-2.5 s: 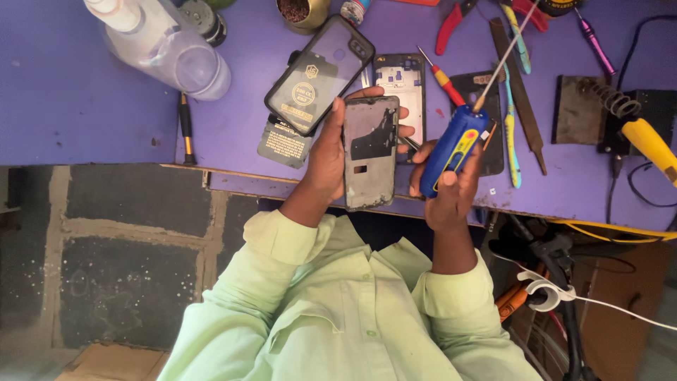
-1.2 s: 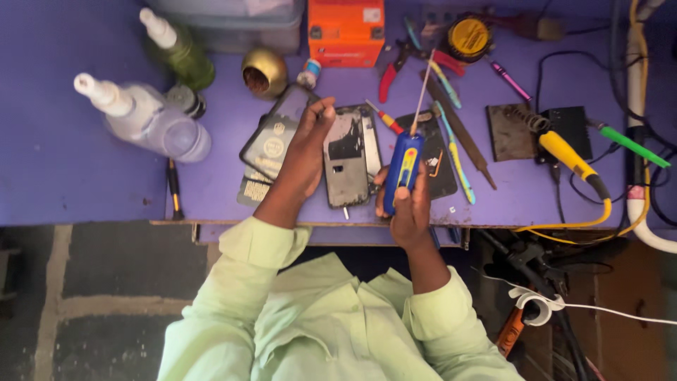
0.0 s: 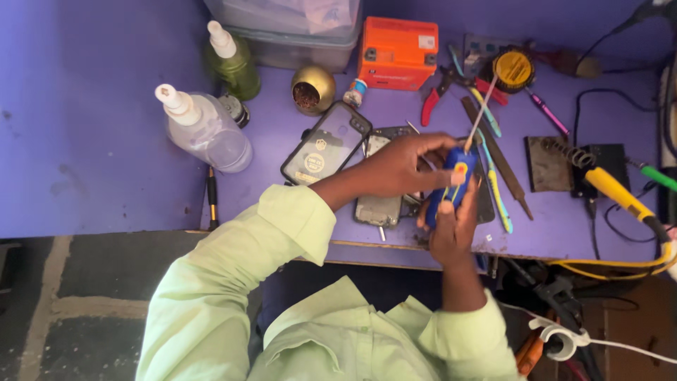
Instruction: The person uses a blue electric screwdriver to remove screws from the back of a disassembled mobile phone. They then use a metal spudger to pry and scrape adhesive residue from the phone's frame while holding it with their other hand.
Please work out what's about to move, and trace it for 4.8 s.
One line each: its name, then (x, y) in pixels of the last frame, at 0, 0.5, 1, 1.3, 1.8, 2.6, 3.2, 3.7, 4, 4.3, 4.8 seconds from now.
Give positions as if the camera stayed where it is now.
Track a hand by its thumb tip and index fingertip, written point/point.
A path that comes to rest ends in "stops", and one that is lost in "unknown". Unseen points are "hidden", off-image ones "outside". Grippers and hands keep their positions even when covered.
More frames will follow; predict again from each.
blue electric screwdriver tool: (453, 182) (437, 168) (429, 171) (427, 170) (426, 172) (425, 171) (426, 171) stops
left hand: (458, 180)/(467, 152) (445, 158)/(450, 140) (440, 156)/(447, 140) (434, 159)/(440, 141) (428, 156)/(433, 145) (433, 160)/(436, 143) (432, 161)/(436, 142) (435, 164)/(437, 143) stops
right hand: (447, 197)/(462, 158) (437, 180)/(443, 137) (443, 188)/(437, 142) (434, 185)/(435, 141) (452, 176)/(433, 141) (432, 177)/(431, 138) (422, 175)/(432, 135) (425, 178)/(435, 136) (426, 184)/(437, 140) stops

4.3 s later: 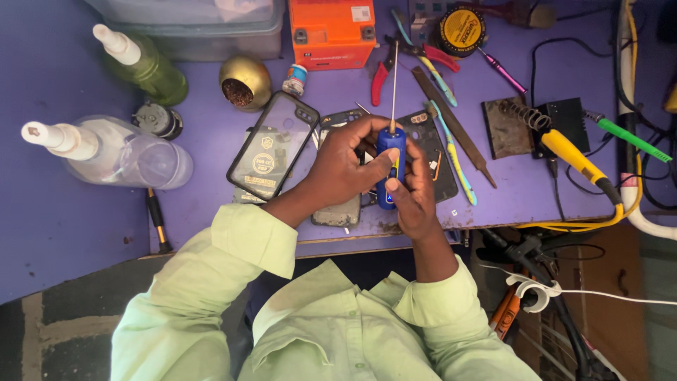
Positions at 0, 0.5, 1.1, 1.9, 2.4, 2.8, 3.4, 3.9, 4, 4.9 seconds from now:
blue electric screwdriver tool: (389, 164) (390, 163) (392, 161) (393, 164) (395, 167) (398, 177) (394, 183) (377, 186) (377, 186) (382, 234)
left hand: (395, 156)/(396, 133) (394, 155)/(397, 132) (397, 152)/(400, 129) (397, 160)/(402, 133) (397, 169)/(402, 139) (393, 194)/(409, 152) (397, 196)/(413, 157) (356, 136)/(370, 122) (360, 138)/(371, 128) (371, 150)/(383, 146)
right hand: (387, 177)/(394, 126) (389, 174)/(397, 123) (392, 177)/(400, 126) (392, 182)/(403, 128) (388, 187)/(406, 129) (385, 201)/(416, 145) (380, 207)/(415, 146) (361, 199)/(383, 149) (364, 199)/(378, 153) (396, 229)/(370, 220)

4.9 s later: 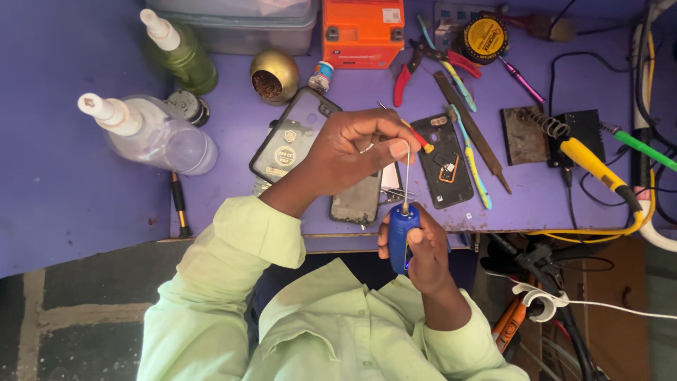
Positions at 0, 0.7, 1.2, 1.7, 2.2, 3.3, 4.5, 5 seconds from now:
blue electric screwdriver tool: (403, 234) (403, 238) (409, 236) (409, 269) (434, 272) (433, 287) (414, 326) (417, 325)
grey and black phone frame: (358, 178) (358, 178) (358, 178) (358, 178) (373, 184) (381, 158) hidden hidden
left hand: (401, 149)/(412, 147) (401, 132)/(411, 129) (414, 141)/(396, 116) (359, 77)/(336, 70) (391, 199)/(353, 161) (388, 164)/(409, 143) unknown
right hand: (416, 231)/(388, 221) (413, 231)/(389, 226) (419, 228)/(397, 223) (419, 256)/(395, 250) (457, 252)/(420, 245) (450, 282)/(421, 263) (423, 318)/(394, 310) (426, 317)/(397, 307)

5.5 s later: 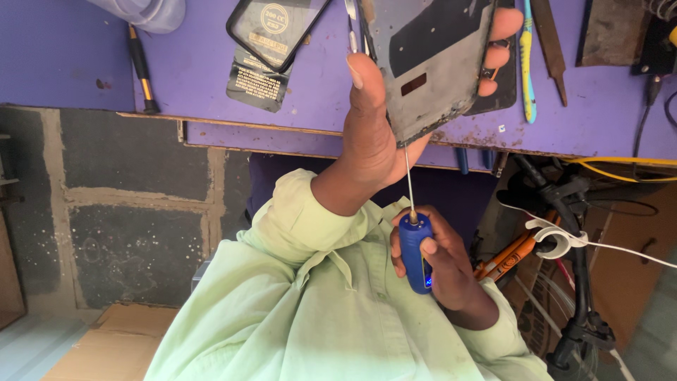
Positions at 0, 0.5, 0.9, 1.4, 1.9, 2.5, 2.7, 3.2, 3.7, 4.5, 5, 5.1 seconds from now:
blue electric screwdriver tool: (417, 249) (416, 249) (416, 250) (416, 249) (419, 247) (421, 246) (426, 245) (426, 243) (430, 243) (438, 241) (433, 242) (431, 243)
left hand: (344, 79)/(466, 37) (344, 87)/(460, 39) (345, 83)/(459, 39) (343, 83)/(457, 42) (353, 94)/(459, 38) (351, 83)/(458, 43) (354, 83)/(464, 37) (356, 84)/(459, 44) (356, 81)/(459, 47) (354, 88)/(459, 41) (353, 82)/(456, 45) (353, 81)/(455, 44)
right hand: (427, 240)/(396, 224) (426, 240)/(398, 225) (426, 241)/(397, 225) (425, 240)/(398, 225) (426, 237)/(401, 221) (429, 234)/(405, 218) (433, 232)/(408, 217) (434, 232)/(410, 216) (435, 231)/(412, 216) (446, 228)/(421, 213) (441, 231)/(417, 214) (439, 232)/(415, 215)

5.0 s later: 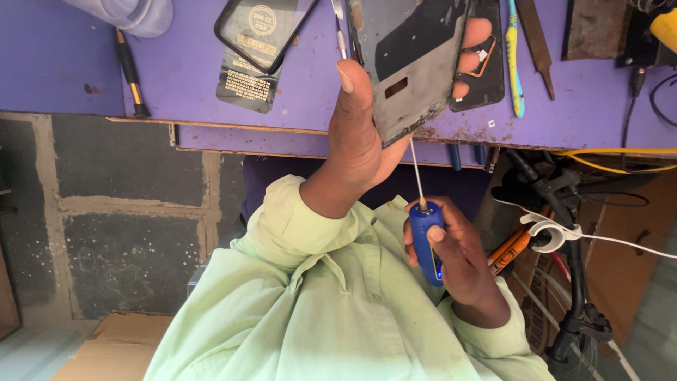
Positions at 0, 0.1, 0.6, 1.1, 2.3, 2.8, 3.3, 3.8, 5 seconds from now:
blue electric screwdriver tool: (427, 239) (425, 240) (427, 237) (428, 238) (429, 236) (431, 235) (436, 233) stops
left hand: (335, 82)/(439, 41) (335, 80)/(439, 40) (337, 77)/(435, 38) (341, 75)/(441, 36) (337, 71)/(436, 36) (357, 65)/(439, 38) (357, 65)/(436, 38) (355, 65)/(436, 37) (350, 66)/(427, 37)
right hand: (434, 228)/(410, 211) (432, 229)/(409, 212) (434, 226)/(410, 210) (435, 227)/(413, 209) (436, 226)/(415, 208) (439, 224)/(418, 206) (442, 222)/(421, 204) stops

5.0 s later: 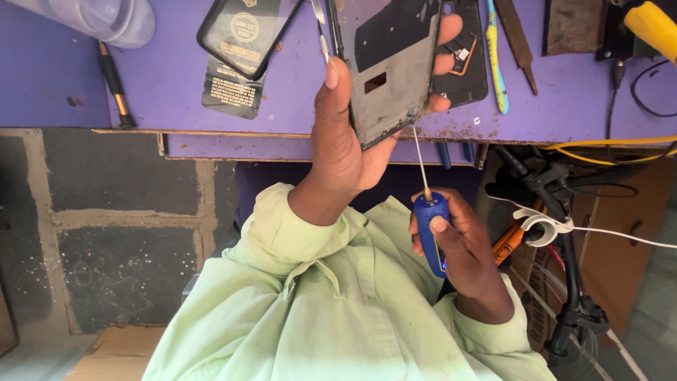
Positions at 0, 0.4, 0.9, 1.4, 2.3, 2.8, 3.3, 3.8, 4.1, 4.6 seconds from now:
blue electric screwdriver tool: (432, 230) (430, 228) (429, 219) (435, 210) (436, 209) (435, 212) (437, 212) (447, 206) (445, 209) (449, 204)
right hand: (437, 220)/(418, 202) (430, 218)/(418, 202) (426, 216)/(419, 198) (428, 212)/(427, 191) (427, 211)/(430, 189) (425, 215)/(431, 191) (429, 216)/(435, 192) (435, 208)/(441, 188) (434, 212)/(441, 189) (437, 206)/(448, 183)

